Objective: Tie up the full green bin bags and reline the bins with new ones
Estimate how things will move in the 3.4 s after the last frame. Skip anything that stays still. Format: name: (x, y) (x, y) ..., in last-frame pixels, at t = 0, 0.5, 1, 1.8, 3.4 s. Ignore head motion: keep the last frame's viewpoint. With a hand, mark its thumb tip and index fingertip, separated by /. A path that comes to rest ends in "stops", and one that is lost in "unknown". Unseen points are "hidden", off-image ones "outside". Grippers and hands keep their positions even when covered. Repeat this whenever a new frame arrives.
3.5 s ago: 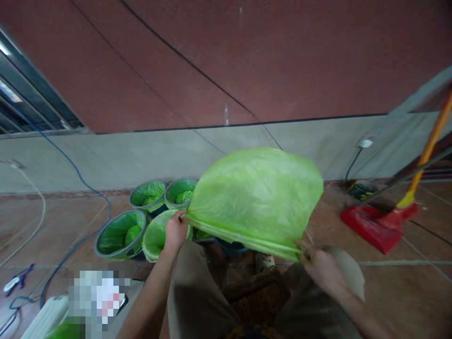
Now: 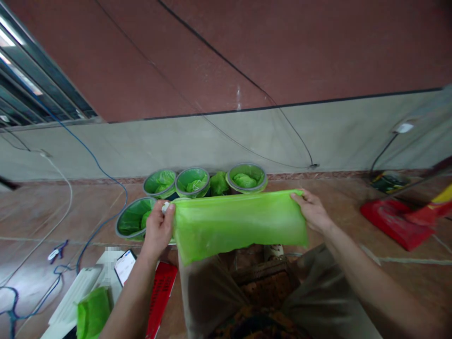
green plastic bin bag: (240, 223) (230, 231) (233, 214) (246, 222) (248, 219)
left hand: (176, 206)/(173, 209) (176, 203)/(175, 207) (225, 190)/(224, 192) (240, 218)/(240, 218) (222, 211)/(220, 209)
right hand: (290, 194)/(290, 195) (274, 224)/(267, 213) (252, 215)/(250, 210) unknown

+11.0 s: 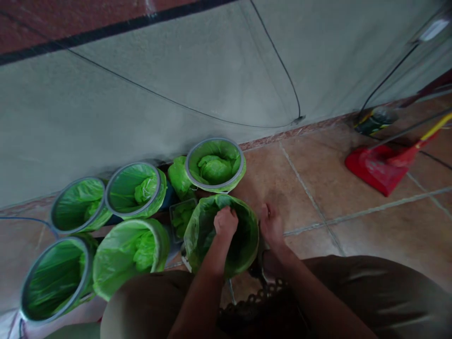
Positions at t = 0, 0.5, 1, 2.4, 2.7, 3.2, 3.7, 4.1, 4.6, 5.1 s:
green plastic bin bag: (222, 237) (224, 238) (225, 237) (229, 237) (229, 239) (233, 238) (235, 235) (236, 236) (237, 237) (233, 235)
blue round bin: (222, 237) (224, 237) (226, 237) (231, 236) (231, 238) (235, 238) (237, 235) (237, 236) (238, 237) (235, 234)

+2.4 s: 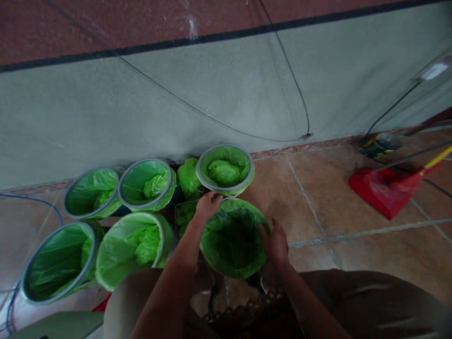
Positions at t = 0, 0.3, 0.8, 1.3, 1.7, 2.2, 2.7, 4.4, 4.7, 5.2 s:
left hand: (221, 198)/(219, 195) (228, 201)/(231, 199) (222, 211)/(221, 202) (224, 196)/(224, 194) (223, 208)/(223, 203) (221, 216)/(218, 202) (216, 219)/(208, 209) (219, 202)/(219, 201) (221, 210)/(219, 203) (205, 198)/(200, 191)
right hand: (263, 224)/(269, 217) (246, 202)/(240, 200) (245, 207)/(243, 206) (265, 208)/(269, 203) (250, 206)/(248, 205) (249, 208)/(252, 198) (244, 204)/(244, 202) (251, 204)/(254, 198) (248, 201)/(250, 196) (246, 176)/(251, 180)

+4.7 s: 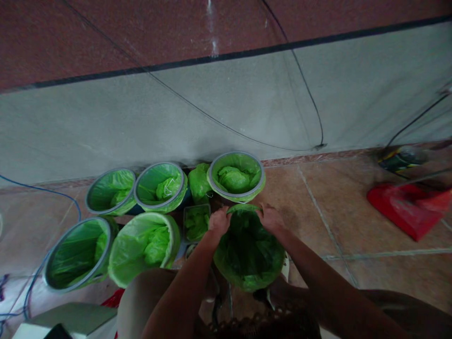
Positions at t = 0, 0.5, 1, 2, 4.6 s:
grey bin rim ring: (237, 174) (237, 174) (240, 194) (247, 243) (238, 239)
left hand: (230, 216)/(228, 209) (216, 203)/(211, 195) (195, 190)/(202, 195) (214, 232)/(213, 231) (213, 234)/(214, 244)
right hand: (258, 209)/(259, 204) (257, 184)/(262, 187) unknown

